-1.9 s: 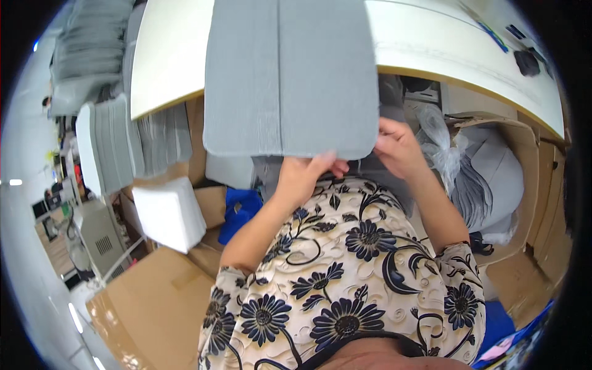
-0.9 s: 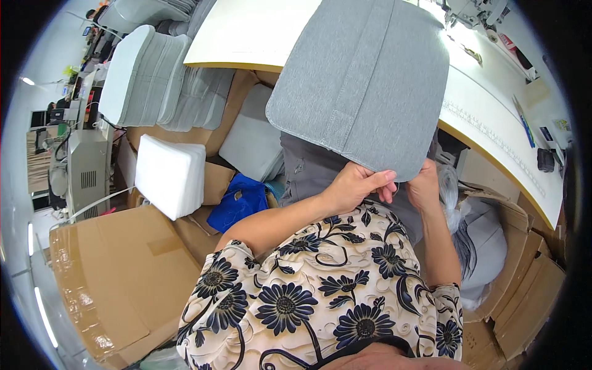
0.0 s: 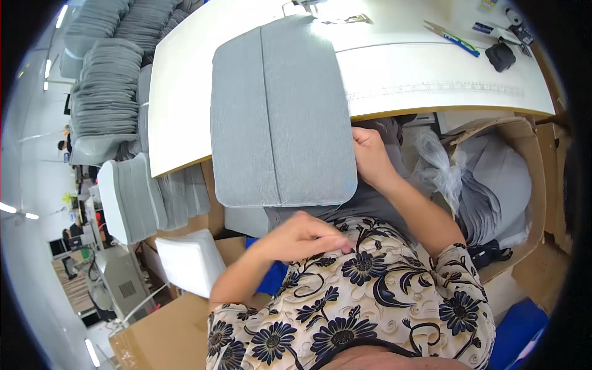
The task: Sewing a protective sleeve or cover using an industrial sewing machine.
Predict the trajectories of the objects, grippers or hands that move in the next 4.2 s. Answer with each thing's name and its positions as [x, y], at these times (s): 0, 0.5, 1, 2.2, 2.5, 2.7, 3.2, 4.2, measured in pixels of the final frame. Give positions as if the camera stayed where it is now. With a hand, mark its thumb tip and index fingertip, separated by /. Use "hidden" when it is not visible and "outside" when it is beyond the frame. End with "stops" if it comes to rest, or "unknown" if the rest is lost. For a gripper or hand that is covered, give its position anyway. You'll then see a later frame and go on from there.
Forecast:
gray padded sleeve panel: [280, 111] [266, 116] [278, 125] [280, 105] [277, 113] [278, 114] [274, 106] [283, 113]
left hand: [341, 233]/[348, 241] [301, 45]/[296, 44] [324, 60]/[318, 50] [327, 175]/[327, 127] [320, 183]/[328, 152] [311, 172]/[323, 153] [306, 169]/[314, 152] [328, 62]/[323, 44]
right hand: [338, 134]/[327, 138] [327, 114]/[330, 109] [349, 86]/[341, 79] [338, 138]/[331, 152] [339, 136]/[334, 152] [348, 142]/[347, 141] [349, 143]/[346, 132] [368, 136]/[359, 119]

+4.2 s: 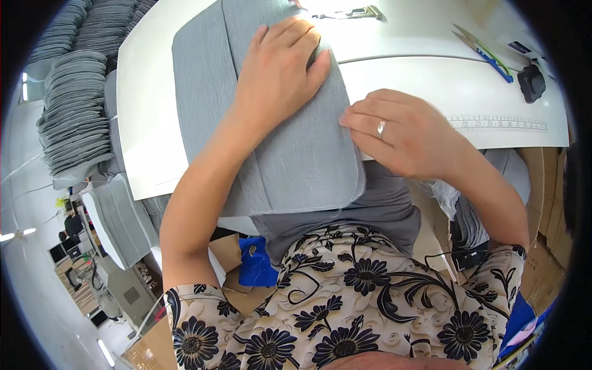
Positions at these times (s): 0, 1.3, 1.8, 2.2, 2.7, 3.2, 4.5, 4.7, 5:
gray padded sleeve panel: [273, 120] [250, 74] [253, 72] [254, 49] [225, 25] [208, 25] [228, 111] [213, 111] [133, 129]
left hand: [325, 56]/[318, 33] [329, 98]/[328, 74] [336, 92]/[335, 64] [327, 96]/[330, 70] [309, 60]/[318, 40] [304, 37]/[314, 22] [287, 176]/[297, 150] [259, 172]/[254, 143] [124, 171]/[130, 150]
right hand: [372, 147]/[362, 128] [357, 150]/[354, 135] [366, 144]/[365, 128] [359, 106]/[357, 98] [349, 60]/[334, 47] [347, 51]/[339, 37] [345, 36]/[341, 29] [338, 31]/[331, 22] [350, 41]/[340, 32]

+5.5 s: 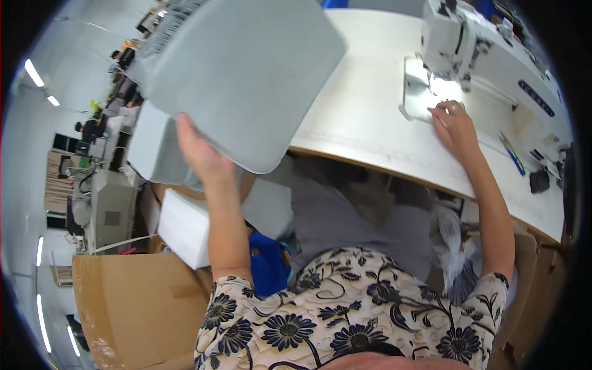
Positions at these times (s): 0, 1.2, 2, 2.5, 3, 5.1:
gray padded sleeve panel: [248, 79] [318, 123] [290, 98] [303, 68] outside hidden
light gray lining panel: [148, 143] [148, 143] [148, 143] [148, 143] [148, 143] [308, 31]
left hand: [193, 115]/[208, 97] [251, 159]/[249, 147] [221, 116]/[228, 107] [247, 90]/[242, 80] outside outside
right hand: [438, 118]/[433, 110] [427, 111]/[419, 100] [427, 102]/[419, 92] [415, 137]/[403, 125] [396, 141]/[386, 130] [417, 114]/[410, 110]

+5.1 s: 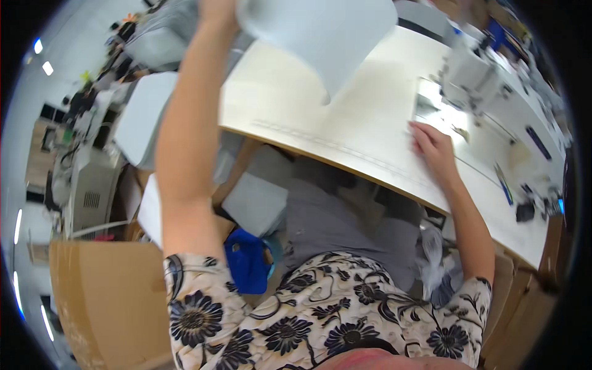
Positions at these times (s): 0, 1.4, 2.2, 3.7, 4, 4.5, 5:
light gray lining panel: [319, 32] [342, 114] [399, 170] stops
white foam sheet: [151, 208] [151, 208] [114, 198] [339, 172] [359, 115] [377, 121] [359, 114]
left hand: outside [272, 204]/[271, 199] [133, 226]/[125, 223] [272, 237]/[295, 226] [306, 147]/[319, 121] [352, 156]/[371, 134] [379, 188]/[387, 144]
right hand: [415, 130]/[407, 125] [420, 132]/[414, 112] [409, 137]/[405, 116] [402, 190]/[399, 169] [398, 185]/[403, 167] [403, 189]/[407, 173] [411, 190]/[420, 165]

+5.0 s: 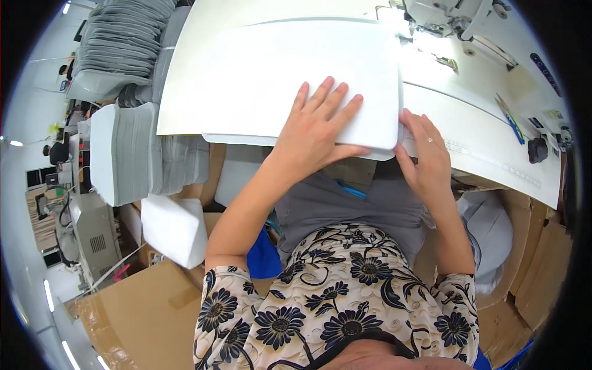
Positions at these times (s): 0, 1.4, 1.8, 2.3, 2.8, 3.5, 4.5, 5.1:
white foam sheet: [301, 79] [332, 83] [332, 83] [332, 83] [332, 83] [332, 83] [332, 83] hidden
gray fabric panel with seam: [490, 227] [489, 231] [488, 223] [499, 214] [137, 34] [317, 54] [361, 112] [387, 99]
left hand: [361, 150]/[357, 97] [301, 71]/[296, 59] [282, 71]/[281, 55] [432, 200]/[454, 159] [103, 133]/[89, 97] [257, 145]/[293, 108] [376, 79]/[370, 63] [390, 61]/[378, 59]
right hand: [399, 145]/[403, 115] [461, 228]/[471, 219] [462, 225]/[468, 220] [521, 184]/[512, 180] [379, 105]/[377, 83] [388, 166]/[390, 147] [399, 76]/[404, 72] [409, 68]/[396, 65]

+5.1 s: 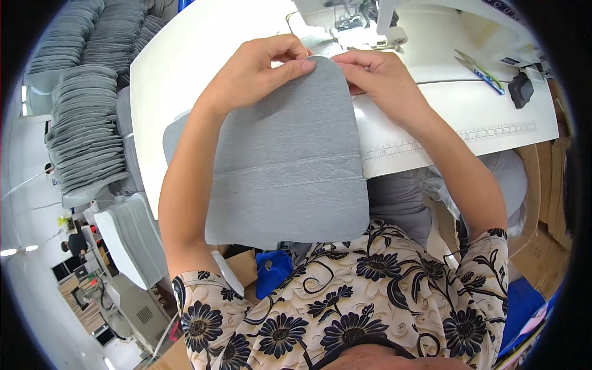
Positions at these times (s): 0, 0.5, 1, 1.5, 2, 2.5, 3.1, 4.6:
gray fabric panel with seam: [282, 162] [283, 164] [285, 163] [285, 160] [278, 135] [284, 123] [266, 122] [269, 134]
left hand: [313, 69]/[303, 70] [317, 67]/[314, 64] [316, 66]/[316, 62] [320, 69]/[315, 61] [313, 39]/[303, 32] [314, 61]/[304, 41] [322, 160]/[332, 145] [335, 99]/[335, 80]
right hand: [335, 66]/[324, 66] [333, 73]/[330, 71] [356, 106]/[340, 91] [355, 121]/[344, 105] [350, 90]/[341, 77] [361, 88]/[352, 75] [346, 156]/[332, 155] [373, 173]/[365, 158]

